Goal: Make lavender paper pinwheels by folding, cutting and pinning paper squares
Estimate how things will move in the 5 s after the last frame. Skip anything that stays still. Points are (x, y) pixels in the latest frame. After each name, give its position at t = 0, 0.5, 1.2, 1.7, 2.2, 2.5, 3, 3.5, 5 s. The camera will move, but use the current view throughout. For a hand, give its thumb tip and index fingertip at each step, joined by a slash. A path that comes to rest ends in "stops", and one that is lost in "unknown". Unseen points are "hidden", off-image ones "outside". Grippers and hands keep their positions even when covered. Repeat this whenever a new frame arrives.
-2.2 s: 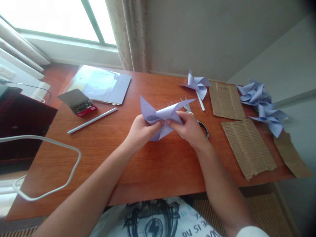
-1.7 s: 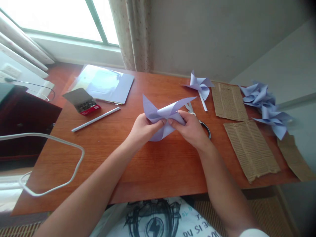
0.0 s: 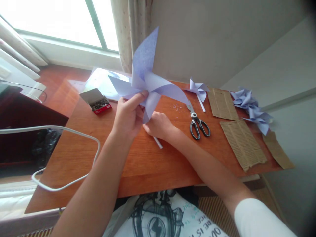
lavender paper pinwheel head: (147, 88) (151, 99) (160, 105) (159, 104) (158, 104) (159, 104) stops
rolled lavender paper stick: (155, 138) (188, 122) (175, 115) (176, 112) (179, 111) (176, 116) (174, 108) (171, 118) (168, 120)
left hand: (151, 93)/(148, 91) (155, 102)/(152, 102) (162, 109)/(160, 111) (161, 107)/(159, 110) (160, 108)/(157, 112) (160, 109)/(157, 115) (160, 109)/(157, 116) (163, 110)/(159, 118) (162, 111)/(159, 119)
right hand: (145, 123)/(142, 120) (175, 124)/(171, 122) (170, 112)/(167, 110) (168, 116)/(169, 113) (171, 108)/(168, 111) (168, 113)/(167, 112) (169, 118)/(168, 114) (167, 114)/(166, 114) (165, 118)/(165, 116)

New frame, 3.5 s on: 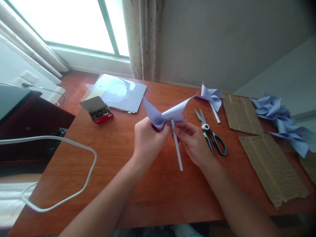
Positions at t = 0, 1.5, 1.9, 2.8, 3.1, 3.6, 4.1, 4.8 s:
lavender paper pinwheel head: (166, 118) (166, 119) (167, 119) (168, 119) (168, 119) (169, 120) (173, 121) (175, 119)
rolled lavender paper stick: (177, 145) (174, 145) (172, 146) (170, 148) (173, 145) (179, 142) (182, 142) (184, 139)
left hand: (168, 124)/(163, 133) (168, 124)/(164, 135) (167, 125)/(163, 136) (168, 125)/(163, 135) (168, 125)/(163, 136) (171, 126)/(167, 136) (178, 129)/(176, 132) (183, 130)/(180, 127)
right hand: (173, 129)/(172, 127) (171, 133)/(171, 130) (171, 134)/(172, 131) (171, 134)/(173, 131) (171, 135)/(174, 132) (175, 132)/(175, 131) (179, 130)/(178, 132) (181, 127)/(180, 127)

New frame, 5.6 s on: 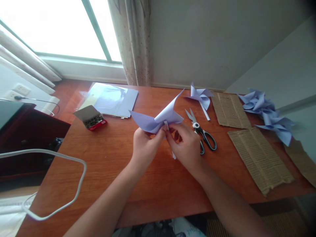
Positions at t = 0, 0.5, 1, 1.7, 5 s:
lavender paper pinwheel head: (160, 122) (157, 121) (138, 111) (170, 129) (175, 132)
rolled lavender paper stick: (170, 142) (167, 134) (163, 148) (173, 152) (173, 152)
left hand: (167, 128)/(165, 128) (162, 126)/(160, 130) (143, 114)/(140, 117) (172, 130)/(171, 131) (176, 134)/(177, 130)
right hand: (167, 130)/(167, 130) (167, 133)/(166, 133) (159, 147)/(160, 148) (174, 126)/(170, 126) unknown

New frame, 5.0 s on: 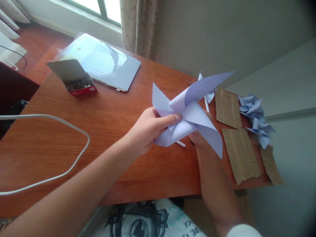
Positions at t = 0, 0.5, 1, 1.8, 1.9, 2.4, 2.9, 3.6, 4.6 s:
lavender paper pinwheel head: (182, 115) (172, 106) (167, 104) (169, 107) (169, 107) (171, 107) (164, 96) (157, 83) (197, 137)
rolled lavender paper stick: (177, 142) (177, 142) (177, 142) (177, 142) (177, 142) (177, 142) (177, 142) (181, 128) (203, 120)
small metal thumbtack: hidden (199, 101) (173, 112) (173, 110) (173, 110) (174, 109) (166, 99) (155, 88) hidden
left hand: (185, 118)/(184, 114) (174, 110)/(171, 108) (169, 110)/(165, 115) (172, 112)/(167, 119) (172, 112)/(167, 119) (176, 113)/(171, 117) (165, 101)/(162, 102) (157, 89)/(155, 90) (193, 135)/(194, 136)

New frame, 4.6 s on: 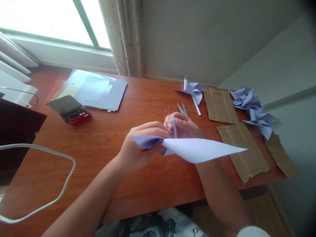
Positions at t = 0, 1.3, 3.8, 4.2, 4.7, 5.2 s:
lavender paper pinwheel head: (175, 146) (174, 146) (163, 121) (165, 113) (161, 114) (156, 117)
rolled lavender paper stick: (175, 130) (174, 133) hidden (170, 140) (170, 141) (168, 136)
small metal thumbtack: hidden hidden (164, 124) (164, 115) hidden hidden
left hand: (170, 145)/(173, 145) (167, 141)/(174, 138) (164, 125)/(159, 117) (142, 114)/(142, 109) (163, 136)/(167, 117) (162, 130)/(164, 120)
right hand: (176, 120)/(173, 123) (174, 132)/(172, 134) unknown

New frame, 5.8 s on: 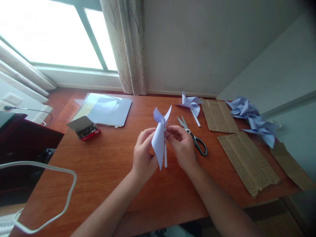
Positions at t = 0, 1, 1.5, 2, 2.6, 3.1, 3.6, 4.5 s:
lavender paper pinwheel head: (160, 132) (158, 131) (135, 120) (148, 125) (159, 129) (166, 124) (166, 123) (166, 122)
rolled lavender paper stick: (165, 148) (164, 134) (145, 141) (154, 133) (163, 134) (167, 152) (169, 151) (171, 149)
left hand: (162, 145)/(165, 133) (161, 141)/(160, 136) (146, 129)/(142, 127) unknown
right hand: (164, 133)/(165, 131) (163, 134)/(163, 133) (147, 153)/(146, 134) (157, 144)/(157, 126) (164, 134)/(164, 132) (168, 128)/(166, 128) unknown

